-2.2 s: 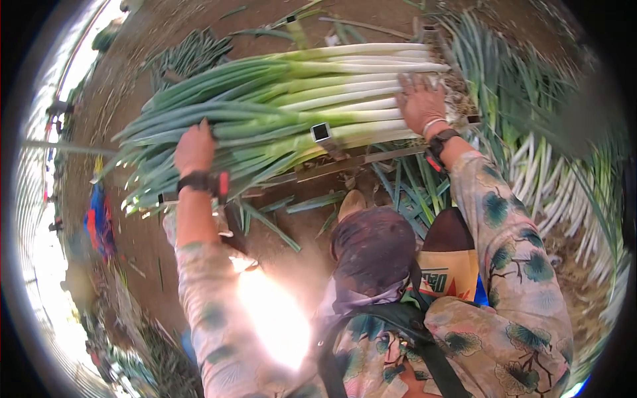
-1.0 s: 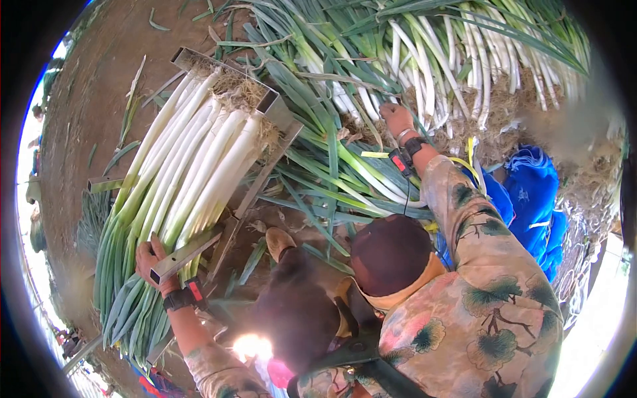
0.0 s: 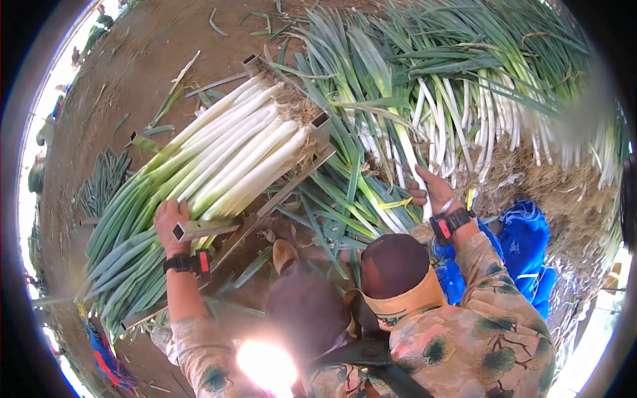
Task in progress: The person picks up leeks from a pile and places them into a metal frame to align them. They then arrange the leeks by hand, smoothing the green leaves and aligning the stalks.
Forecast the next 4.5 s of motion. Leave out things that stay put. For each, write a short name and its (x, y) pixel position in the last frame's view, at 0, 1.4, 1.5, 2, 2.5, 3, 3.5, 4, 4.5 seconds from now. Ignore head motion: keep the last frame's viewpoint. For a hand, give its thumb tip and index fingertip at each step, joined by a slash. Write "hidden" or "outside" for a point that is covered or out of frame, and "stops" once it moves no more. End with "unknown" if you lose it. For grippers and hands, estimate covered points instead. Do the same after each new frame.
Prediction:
leek with white stalk and green leaves: (394, 115) (199, 180) (199, 182) (185, 194) (178, 199) (185, 194) stops
left hand: (182, 202)/(177, 209) (182, 202)/(169, 193) (182, 203)/(172, 196) (157, 206)/(147, 203) (75, 254)/(76, 255) (155, 214)/(152, 215) (123, 243)/(123, 244) (175, 214)/(171, 208) (167, 203)/(161, 210)
right hand: (416, 168)/(410, 170) (239, 144)/(238, 127) (237, 142)/(237, 121) (240, 138)/(229, 118) (240, 140)/(231, 121) (241, 140)/(232, 121) (241, 140)/(232, 121) (244, 141)/(240, 125) (386, 114)/(386, 106)

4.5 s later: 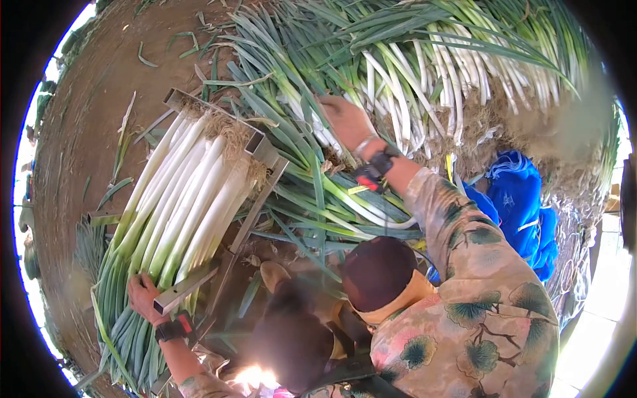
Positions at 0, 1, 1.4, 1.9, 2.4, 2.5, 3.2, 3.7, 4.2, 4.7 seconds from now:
thick leek with broad green leaves: hidden (388, 113) (423, 125) (387, 195) (204, 133) (133, 192) (149, 236) (145, 254) (134, 243) (142, 248)
left hand: (143, 273)/(141, 279) (143, 275)/(141, 281) (143, 274)/(140, 280) (145, 277)/(142, 281) (144, 275)/(141, 279) (144, 276)/(142, 282) (146, 281)/(146, 289) (148, 283)/(144, 285) (123, 295)/(116, 294) (121, 285)/(115, 275)
right hand: (328, 109)/(327, 98) (398, 160)/(404, 156) (456, 181)/(445, 184) (424, 244)/(415, 235) (231, 222)/(230, 180) (164, 259)/(146, 225) (157, 229)/(150, 214) (149, 253)/(145, 237) (140, 254)/(133, 225) (138, 274)/(125, 274)

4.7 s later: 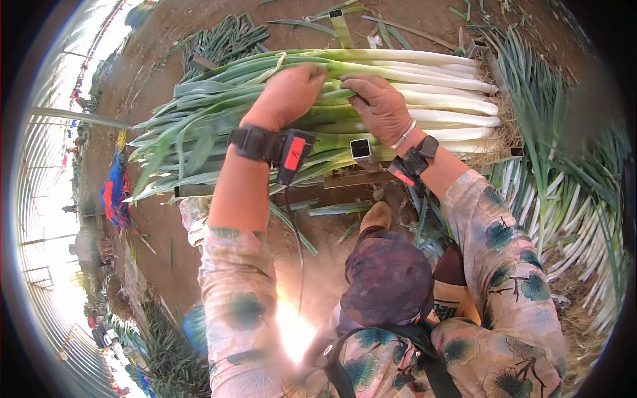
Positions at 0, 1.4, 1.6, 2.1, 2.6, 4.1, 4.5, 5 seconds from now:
long leek with white stalk: hidden hidden hidden hidden hidden (547, 199) (499, 46) (292, 83)
left hand: (324, 86)/(320, 73) (339, 112)/(331, 106) (337, 102)/(331, 102) (212, 109)/(210, 107) (328, 94)/(322, 92) (335, 90)/(323, 91) (342, 96)/(335, 94) (340, 100)/(336, 97)
right hand: (353, 101)/(344, 86) (441, 111)/(451, 93) (439, 111)/(451, 92) (439, 108)/(450, 88) (446, 109)/(458, 94) (534, 262)/(524, 257) (520, 190)/(519, 170) (368, 83)/(366, 69)

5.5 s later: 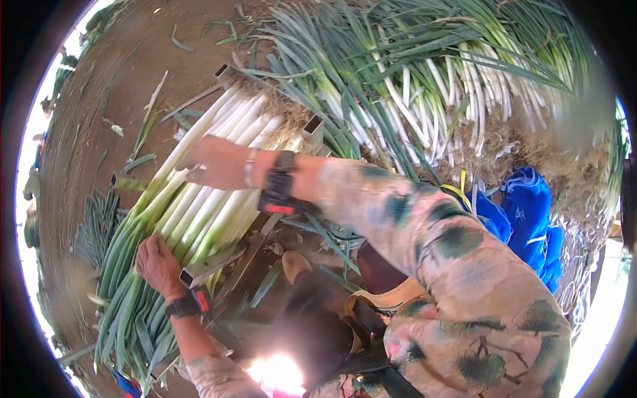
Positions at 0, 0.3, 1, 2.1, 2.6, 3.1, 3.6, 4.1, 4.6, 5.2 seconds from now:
long slender leek: hidden (375, 56) (377, 96) (129, 272) (149, 228) (158, 222) stops
leek with dark green leaves: hidden hidden hidden hidden hidden hidden (386, 104) (376, 115) (227, 67) (149, 192)
left hand: (159, 238)/(154, 232) (158, 237)/(155, 233) (157, 238)/(153, 234) (159, 237)/(154, 236) (150, 238)/(140, 232) (152, 232)/(148, 227) (150, 232)/(144, 228) (151, 232)/(147, 227) (145, 225)/(134, 222) (145, 226)/(138, 223)
right hand: (194, 173)/(189, 165) (372, 101)/(372, 98) (391, 177)/(387, 186) (166, 196)/(152, 192) (201, 170)/(191, 165) (265, 116)/(255, 107) (399, 146)/(404, 144) (402, 159)/(398, 163) (295, 128)/(293, 117) (184, 148)/(185, 145)

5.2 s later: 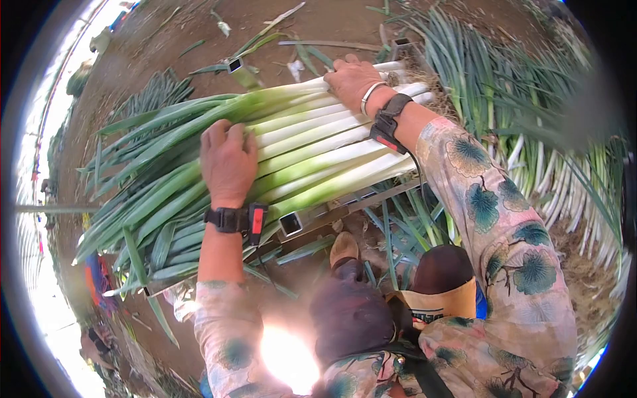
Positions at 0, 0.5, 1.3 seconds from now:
leek with dark green leaves: (254, 102) (273, 103) (271, 106)
left hand: (250, 135)/(242, 127) (247, 132)/(236, 102) (250, 98)/(242, 91)
right hand: (334, 86)/(333, 83) (369, 87)/(371, 84) (369, 96)/(364, 84)

